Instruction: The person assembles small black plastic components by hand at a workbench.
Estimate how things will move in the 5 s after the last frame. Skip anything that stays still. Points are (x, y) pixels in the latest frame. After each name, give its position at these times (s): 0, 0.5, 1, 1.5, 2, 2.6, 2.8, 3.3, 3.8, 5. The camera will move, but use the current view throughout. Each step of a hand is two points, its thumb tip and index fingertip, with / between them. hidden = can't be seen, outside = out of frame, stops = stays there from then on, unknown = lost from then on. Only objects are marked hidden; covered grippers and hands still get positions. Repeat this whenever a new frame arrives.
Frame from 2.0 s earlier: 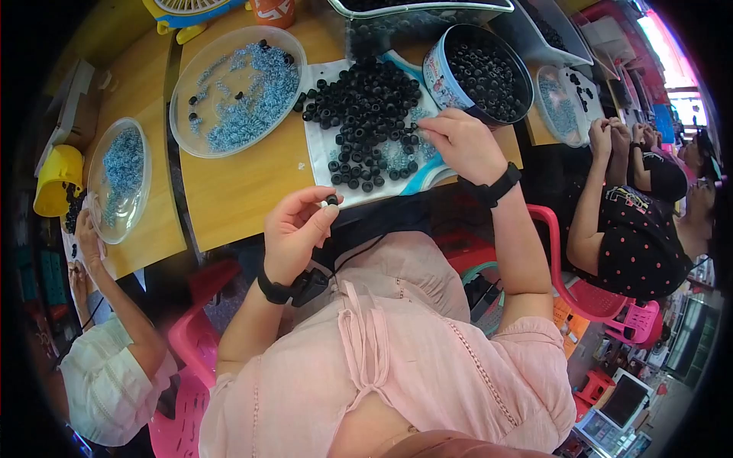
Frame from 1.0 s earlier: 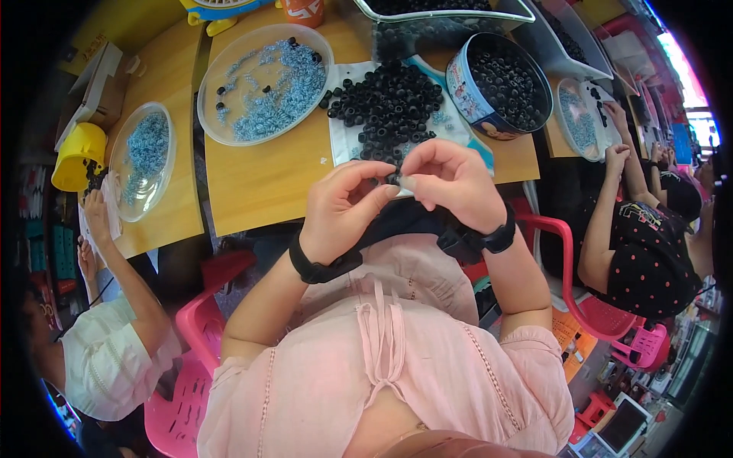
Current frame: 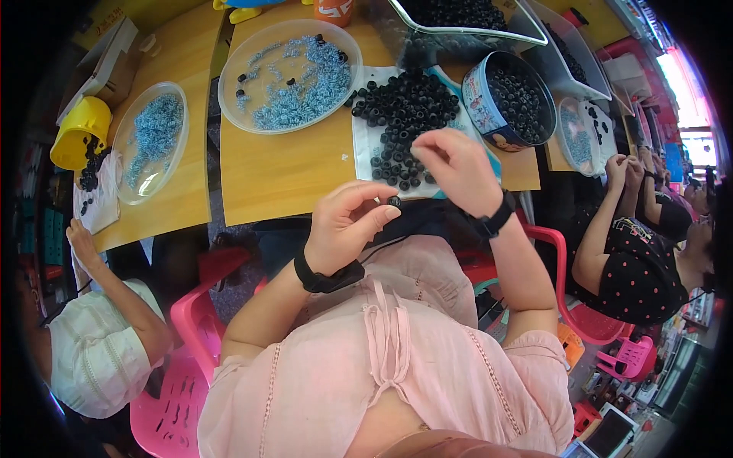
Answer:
small black plastic ring: (394, 203) (388, 194) (383, 186) (384, 194) (388, 217) (528, 106) hidden hidden hidden hidden
left hand: (393, 213)/(394, 195) (388, 204)/(389, 187) (381, 197)/(380, 182) (382, 202)/(381, 182) (386, 225)/(387, 203) (384, 210)/(385, 186) (384, 206)/(385, 186) (402, 192)/(407, 182) (450, 144)/(448, 150) (375, 133)/(385, 128)
right hand: (422, 152)/(422, 149) (416, 149)/(411, 145) (405, 179)/(398, 167) (397, 195)/(389, 187) (400, 215)/(385, 214) (524, 115)/(528, 100) (501, 130)/(500, 126) (465, 150)/(462, 142) (458, 156)/(462, 147) (431, 169)/(432, 158)

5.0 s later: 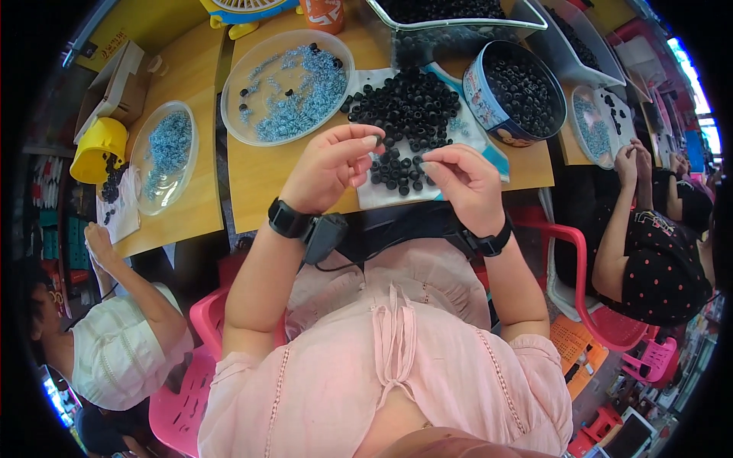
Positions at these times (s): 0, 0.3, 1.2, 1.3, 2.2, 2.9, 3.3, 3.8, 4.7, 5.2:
small black plastic ring: (378, 141) (383, 148) (387, 204) (386, 204) (371, 188) (367, 188) (366, 192) (366, 193) (377, 203) (376, 212)
left hand: (368, 139)/(380, 132) (370, 146)/(390, 130) (375, 201)/(393, 195) (374, 203)/(391, 196) (361, 189)/(374, 173) (361, 195)/(367, 176) (360, 201)/(364, 179) (362, 201)/(368, 181) (372, 215)/(373, 192) (371, 218)/(373, 203)
right hand: (429, 170)/(429, 160) (404, 167)/(402, 156) (395, 209)/(389, 194) (394, 208)/(387, 192) (413, 145)/(414, 142) (392, 190)/(393, 185) (379, 197)/(378, 195) (381, 201)/(378, 198) (388, 200)/(386, 203) (382, 202)/(383, 205)

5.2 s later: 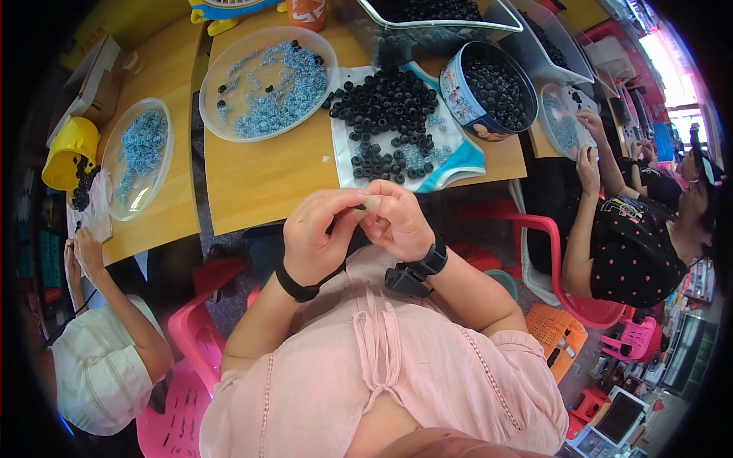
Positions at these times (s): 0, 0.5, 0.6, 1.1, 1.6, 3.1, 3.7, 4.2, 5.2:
small black plastic ring: (361, 206) (364, 208) (389, 177) hidden hidden hidden hidden hidden hidden
small black plastic ring: hidden hidden hidden hidden (391, 148) (371, 167) (364, 159) (368, 167) hidden
left hand: (356, 213)/(360, 197) (364, 214)/(363, 193) (363, 214)/(361, 186) (361, 208)/(361, 181) (356, 194)/(358, 168) (368, 173)/(372, 163) (364, 167)/(367, 157) (361, 168)/(367, 158) (439, 135)/(436, 136)
right hand: (367, 197)/(366, 199) (375, 196)/(373, 199) (406, 173)/(405, 169) (440, 95)/(439, 94) (402, 144)/(394, 138) (384, 167)/(381, 166) (395, 167)/(395, 164) (453, 134)/(451, 128) (452, 135)/(450, 134)

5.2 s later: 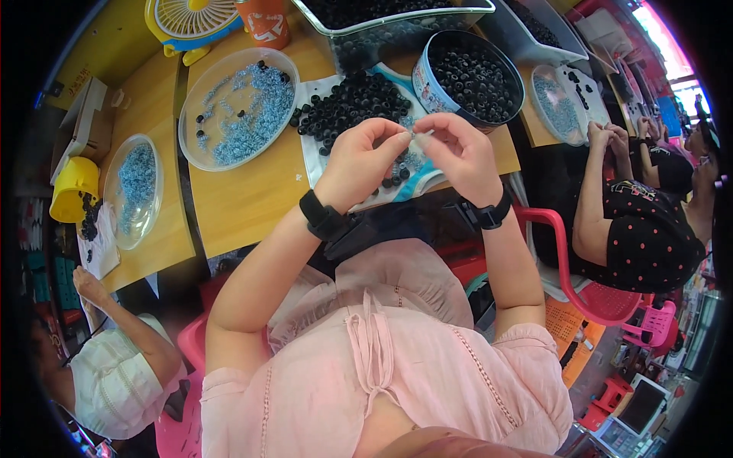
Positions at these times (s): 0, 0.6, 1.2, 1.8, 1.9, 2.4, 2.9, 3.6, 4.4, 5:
small black plastic ring: hidden hidden hidden hidden hidden hidden hidden hidden (348, 174) (344, 203)
tiny translucent blue insert: (413, 134) (424, 136) (415, 135) (416, 145) (417, 143) (415, 139) (414, 160) (394, 139) (362, 170) hidden
left hand: (409, 138)/(409, 139) (419, 143)/(415, 152) (408, 134)/(409, 148) (410, 143)/(407, 162) (410, 142)/(407, 158) (413, 150)/(407, 153) (405, 154)/(401, 170) (383, 138)/(394, 148) (337, 175)/(363, 156) (337, 206)/(348, 183)
right hand: (422, 136)/(421, 136) (430, 138)/(427, 146) (424, 140)/(421, 135) (424, 148)/(422, 151) (428, 142)/(421, 159) (421, 141)/(418, 163) (417, 165)/(422, 156) (407, 143)/(403, 136) (376, 175)/(366, 161) (361, 208)/(347, 197)

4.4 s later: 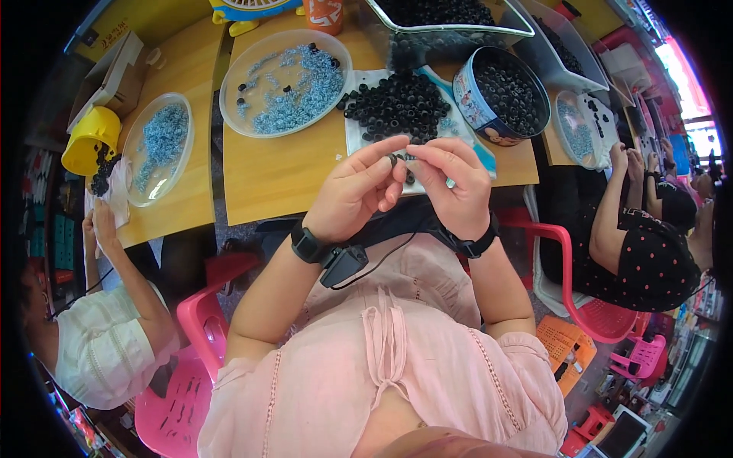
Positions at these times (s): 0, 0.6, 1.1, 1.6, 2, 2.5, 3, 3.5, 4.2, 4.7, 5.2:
small black plastic ring: (393, 159) (384, 186) (378, 208) (370, 195) (372, 192) (366, 188) (360, 182) (360, 189) (362, 195) (364, 203) hidden
left hand: (384, 158)/(408, 145) (377, 188)/(388, 169) (369, 203)/(380, 193) (362, 196)/(375, 188) (363, 195)/(374, 186) (359, 192)/(370, 182) (355, 188)/(365, 177) (358, 200)/(359, 179) (360, 205)/(362, 185) (365, 217)/(362, 193) (370, 240)/(372, 213)
right hand: (419, 164)/(414, 149) (400, 193)/(391, 180) (388, 204)/(375, 191) (397, 130)/(392, 130) (388, 129)/(385, 124) (411, 132)/(407, 132) (402, 139)/(398, 136) (370, 190)/(372, 182) (377, 194)/(377, 185) (379, 204)/(377, 195) (369, 226)/(365, 225)

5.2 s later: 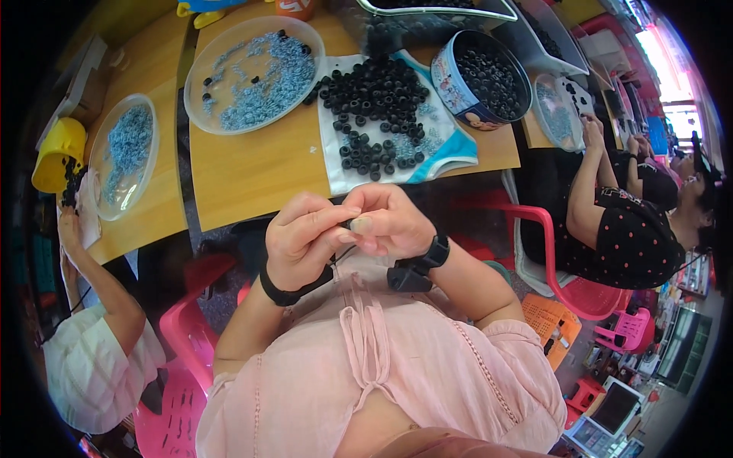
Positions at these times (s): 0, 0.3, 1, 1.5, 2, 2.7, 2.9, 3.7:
small black plastic ring: hidden hidden (386, 126) (376, 150) (347, 198) (360, 206) (357, 200) (364, 202)
left hand: (352, 236)/(354, 208) (353, 224)/(351, 201) (340, 195)/(343, 176) (341, 191)/(342, 174) (349, 208)/(345, 188) (359, 218)/(361, 199) (357, 213)/(357, 193) (360, 214)/(360, 190)
right hand: (351, 221)/(347, 221) (352, 210)/(354, 215) (399, 121)/(397, 117) (384, 143)/(368, 153) (357, 187)/(353, 205) (437, 137)/(436, 133) (443, 133)/(440, 129) (373, 197)/(366, 187)

